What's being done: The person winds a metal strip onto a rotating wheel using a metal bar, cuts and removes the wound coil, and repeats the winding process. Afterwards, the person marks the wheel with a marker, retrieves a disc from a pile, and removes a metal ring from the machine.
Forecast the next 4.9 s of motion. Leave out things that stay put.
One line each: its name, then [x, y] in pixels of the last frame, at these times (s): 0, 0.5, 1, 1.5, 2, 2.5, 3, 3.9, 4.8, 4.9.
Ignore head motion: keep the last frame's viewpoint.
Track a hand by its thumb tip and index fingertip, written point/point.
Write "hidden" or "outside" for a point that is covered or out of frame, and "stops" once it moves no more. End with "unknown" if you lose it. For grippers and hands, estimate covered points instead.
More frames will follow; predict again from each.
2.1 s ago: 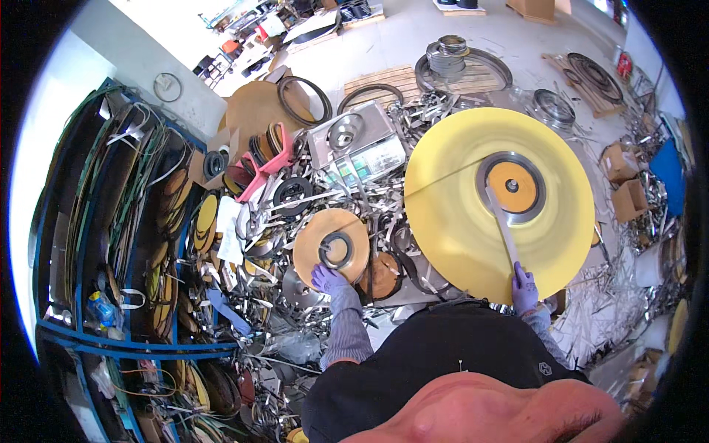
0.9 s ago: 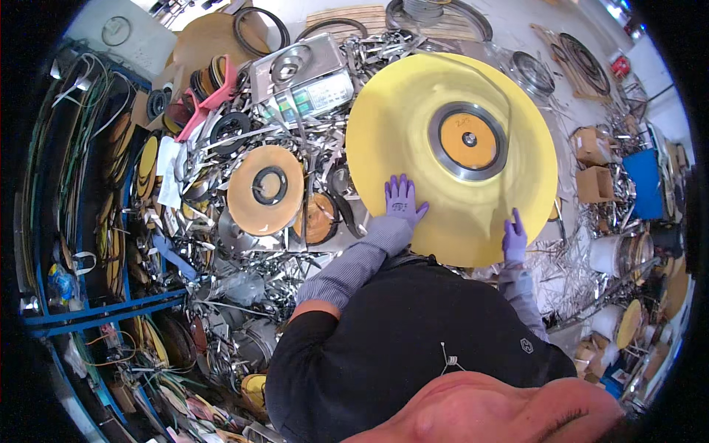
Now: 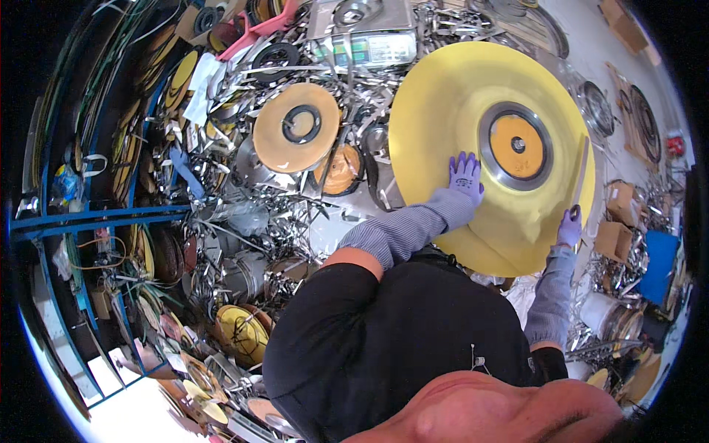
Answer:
long flat metal bar: [580, 177] [571, 184] [560, 206] [562, 198] stops
loose coil of metal strip: [357, 12] [357, 12] [355, 7] outside outside [220, 59] [225, 150] [277, 218] [303, 124] [303, 124]
left hand: [481, 187]/[475, 161] [412, 213]/[421, 198] [389, 13]/[384, 2] outside outside [150, 31]/[177, 25] [158, 111]/[181, 104] [277, 171]/[277, 174] [298, 113]/[302, 111] [298, 113]/[302, 109]
right hand: [568, 210]/[578, 206] [553, 219]/[562, 213] [532, 220]/[546, 224] [543, 211]/[559, 212] [446, 69]/[455, 51] [325, 121]/[314, 107] [287, 196]/[273, 144] [354, 183]/[344, 131] [318, 105]/[328, 108] [318, 105]/[328, 107]

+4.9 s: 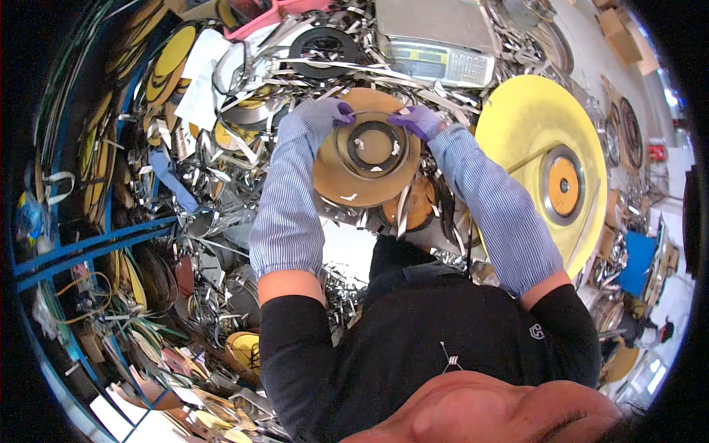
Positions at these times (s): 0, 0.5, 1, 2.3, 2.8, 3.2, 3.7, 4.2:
loose coil of metal strip: [372, 144] [373, 142] [373, 142] [373, 142] [373, 142] [373, 142] [373, 142] [372, 168]
left hand: [354, 124]/[353, 117] [491, 224]/[504, 190] [502, 260]/[502, 252] [493, 144]/[480, 141] [480, 146]/[481, 142] [434, 258]/[427, 255] [394, 213]/[382, 206] [507, 273]/[503, 255]
right hand: [387, 120]/[392, 122] [603, 126]/[557, 72] unknown

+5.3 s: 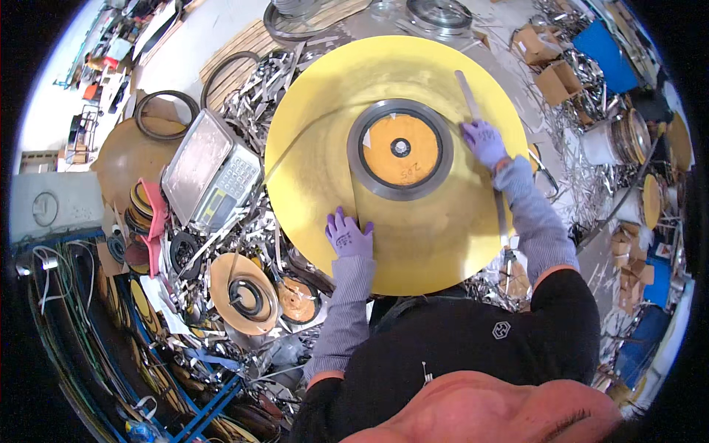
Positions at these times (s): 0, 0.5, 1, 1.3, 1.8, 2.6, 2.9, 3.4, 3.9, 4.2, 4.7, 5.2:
long flat metal bar: [485, 144] [485, 144] [485, 144] [485, 144] [521, 190] [512, 129] [398, 57] [457, 9] [382, 88] [409, 119] [390, 168] [467, 162]
large yellow winding wheel: [400, 147] [400, 148] [400, 151] [400, 152] [399, 150] [385, 164] [380, 162] [380, 162] [380, 162] [388, 160] [396, 154] [401, 149]
left hand: [368, 225]/[348, 216] [353, 220]/[344, 217] [350, 223]/[344, 215] [345, 221]/[338, 214] [343, 224]/[339, 216] [317, 230]/[305, 216] [325, 230]/[308, 208] [337, 237]/[313, 216] [330, 234]/[307, 213] [329, 231]/[308, 214] [371, 220]/[344, 205] [343, 217]/[335, 208]
right hand: [465, 137]/[463, 127] [437, 238]/[432, 234] [439, 320]/[434, 310] [485, 232]/[497, 219] [504, 225]/[508, 219] [431, 197]/[425, 191] [358, 129]/[361, 124] [394, 76]/[411, 68] [339, 202]/[349, 193] [420, 201]/[425, 178] [423, 233]/[423, 213] [474, 214]/[482, 196]

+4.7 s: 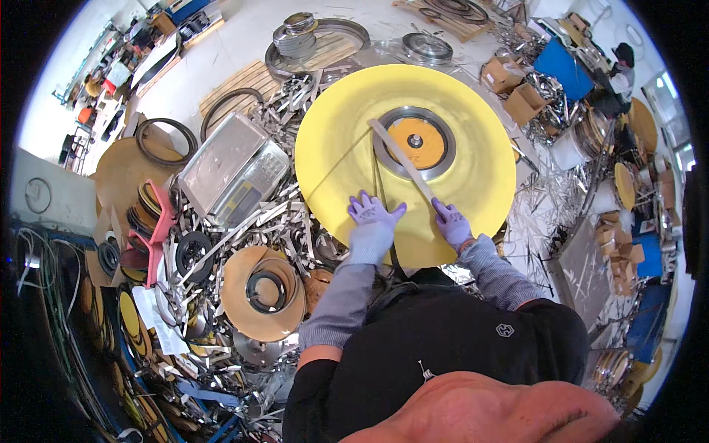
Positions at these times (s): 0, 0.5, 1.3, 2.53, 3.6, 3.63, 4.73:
long flat metal bar: [404, 163] [465, 154] [403, 145] [400, 168] [332, 275] [331, 281] [326, 286]
left hand: [395, 204]/[367, 197] [365, 209]/[356, 204] [370, 207]/[362, 198] [361, 253]/[353, 253] [268, 314]/[263, 309] [269, 314]/[264, 308] [264, 312]/[252, 310]
right hand: [438, 216]/[436, 199] [477, 195]/[480, 181] [439, 189]/[437, 176] [443, 211]/[440, 196] [414, 263]/[399, 256] [409, 270]/[393, 266] [401, 270]/[383, 268]

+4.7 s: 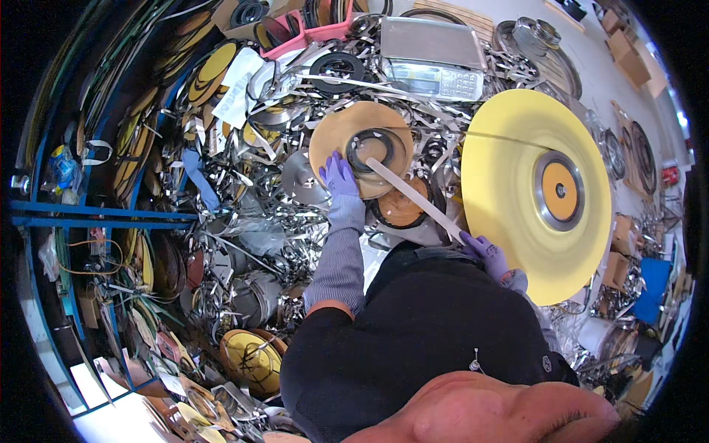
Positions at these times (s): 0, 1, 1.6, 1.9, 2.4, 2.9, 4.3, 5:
long flat metal bar: [415, 198] [535, 202] [534, 207] [530, 207] [570, 218] [549, 185] hidden hidden
left hand: [345, 163]/[336, 152] [340, 161]/[333, 151] [342, 161]/[334, 151] [340, 160]/[331, 150] [341, 160]/[333, 149] [340, 161]/[332, 151] [365, 152]/[347, 143] [365, 150]/[347, 142]
right hand: [471, 251]/[464, 234] [524, 262]/[532, 251] [521, 267]/[530, 257] [518, 266]/[527, 255] [549, 254]/[556, 251] [538, 235]/[545, 227] [529, 213]/[533, 204] [528, 201]/[532, 192]

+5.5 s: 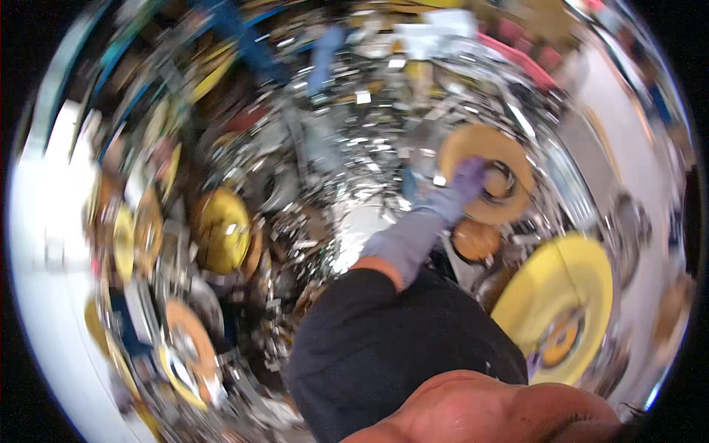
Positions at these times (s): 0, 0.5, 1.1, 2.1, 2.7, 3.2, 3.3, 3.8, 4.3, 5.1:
left hand: [485, 178]/[484, 162] [472, 173]/[470, 157] stops
right hand: [534, 351]/[541, 348] [526, 356]/[532, 355] [524, 352]/[531, 350] [521, 351]/[529, 348] [522, 349]/[530, 348] [520, 353]/[530, 351] [519, 354]/[529, 351] [516, 353]/[525, 351] stops

